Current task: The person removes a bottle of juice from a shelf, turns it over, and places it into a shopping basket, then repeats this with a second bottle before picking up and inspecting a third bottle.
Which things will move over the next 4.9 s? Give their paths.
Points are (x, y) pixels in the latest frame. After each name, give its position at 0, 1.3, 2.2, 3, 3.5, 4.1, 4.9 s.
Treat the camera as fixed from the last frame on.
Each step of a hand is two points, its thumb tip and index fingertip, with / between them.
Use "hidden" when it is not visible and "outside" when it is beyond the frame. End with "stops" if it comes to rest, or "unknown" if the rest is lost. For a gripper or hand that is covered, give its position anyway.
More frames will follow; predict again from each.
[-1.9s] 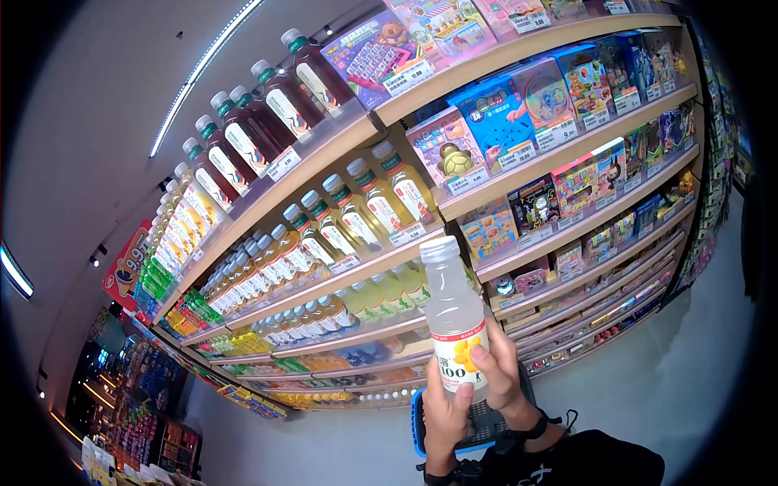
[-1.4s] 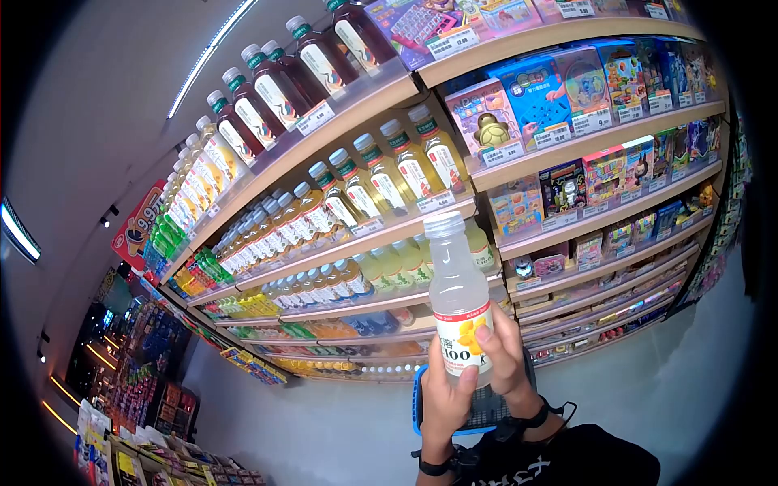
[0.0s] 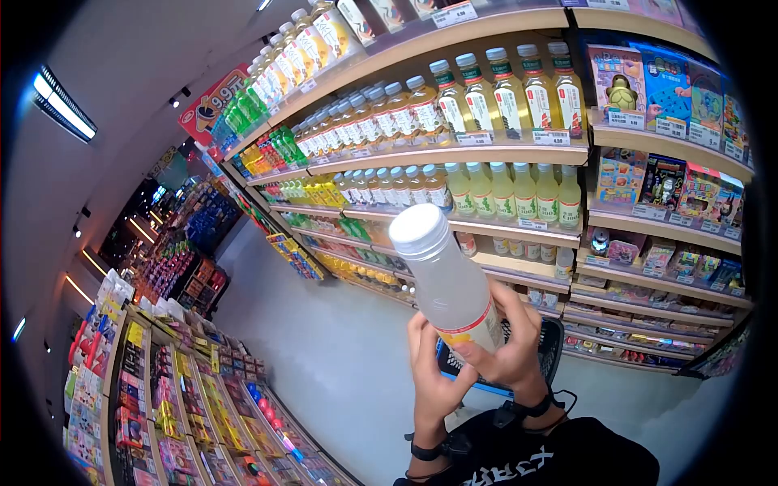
cloudy C100 lemon juice bottle: (455, 292) (344, 369) (372, 360) (395, 345) (393, 389) (364, 408) (392, 393)
left hand: (479, 354)/(452, 311) (314, 406)/(369, 379) (365, 393)/(391, 351) (379, 389)/(403, 340) (398, 367)/(454, 355) (345, 382)/(401, 334) (363, 419)/(371, 351)
right hand: (454, 342)/(483, 277) (358, 416)/(362, 391) (330, 375)/(375, 343) (359, 380)/(411, 344) (371, 400)/(363, 367) (347, 406)/(345, 394) (355, 414)/(430, 353)

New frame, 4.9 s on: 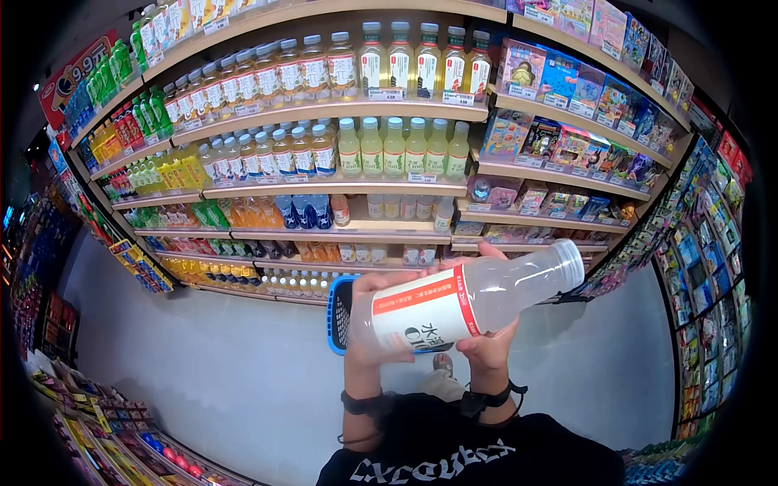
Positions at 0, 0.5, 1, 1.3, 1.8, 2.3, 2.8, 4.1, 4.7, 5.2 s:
cloudy C100 lemon juice bottle: (459, 304) (468, 316) (453, 288) (456, 303) (449, 295) (447, 288) (468, 292) (393, 323) (380, 325) (374, 319)
left hand: (419, 370)/(387, 283) (415, 334)/(468, 322) (419, 335)/(448, 302) (416, 363)/(444, 330) (397, 365)/(433, 326) (426, 360)/(422, 299) (451, 346)/(443, 285) (387, 326)/(386, 322) (379, 324)/(382, 324) (374, 320)/(375, 318)
right hand: (446, 347)/(478, 244) (506, 334)/(451, 264) (486, 328)/(448, 269) (483, 356)/(439, 290) (469, 353)/(431, 286) (468, 320)/(420, 273) (457, 283)/(447, 240) (387, 310)/(387, 313) (378, 320)/(381, 322) (375, 316)/(376, 317)

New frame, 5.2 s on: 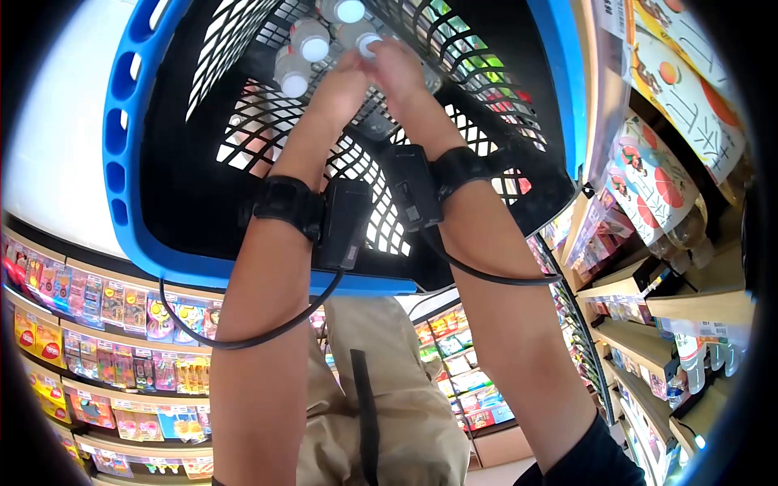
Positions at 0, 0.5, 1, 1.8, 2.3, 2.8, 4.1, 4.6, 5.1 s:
cloudy C100 lemon juice bottle: (689, 361) (689, 361) (689, 361) (696, 361) (683, 404) outside hidden hidden hidden
left hand: (361, 75)/(365, 53) (378, 130)/(394, 103) unknown
right hand: (372, 48)/(370, 41) (445, 142)/(430, 125) unknown

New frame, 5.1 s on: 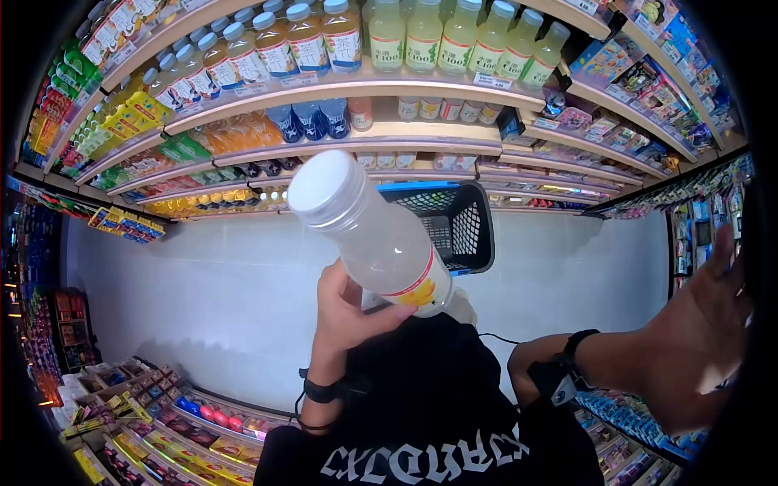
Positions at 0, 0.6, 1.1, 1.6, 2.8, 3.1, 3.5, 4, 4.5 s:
cloudy C100 lemon juice bottle: (387, 249) (433, 260) (441, 255) (457, 258) (451, 278) (456, 285) (459, 290) stops
left hand: (413, 306)/(397, 246) (423, 291)/(432, 271) (413, 266)/(438, 260) (431, 303)/(457, 278) (429, 312)/(446, 280) (435, 316)/(451, 293) (439, 321)/(453, 294) (441, 323)/(455, 298) (439, 318)/(454, 302)

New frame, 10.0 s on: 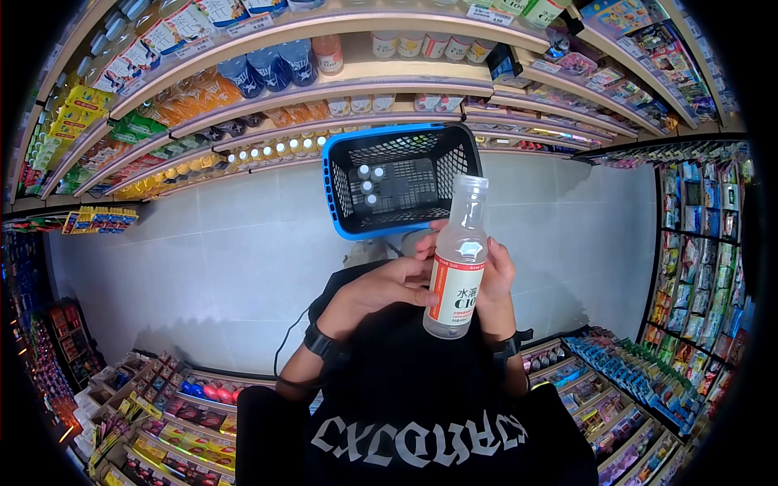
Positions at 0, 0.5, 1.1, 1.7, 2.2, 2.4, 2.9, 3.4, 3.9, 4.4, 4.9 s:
cloudy C100 lemon juice bottle: (458, 262) (456, 260) (455, 258) (455, 258) (455, 255) (455, 253) (455, 249) (457, 253) (452, 245) (452, 256) (449, 251)
right hand: (496, 236)/(433, 222) (492, 235)/(431, 218) (490, 231)/(430, 216) (490, 231)/(430, 218) (487, 224)/(431, 218) (485, 223)/(430, 217) (487, 221)/(435, 216) (493, 222)/(435, 218) (465, 240)/(437, 229) (459, 270)/(444, 223) (454, 259)/(439, 221)

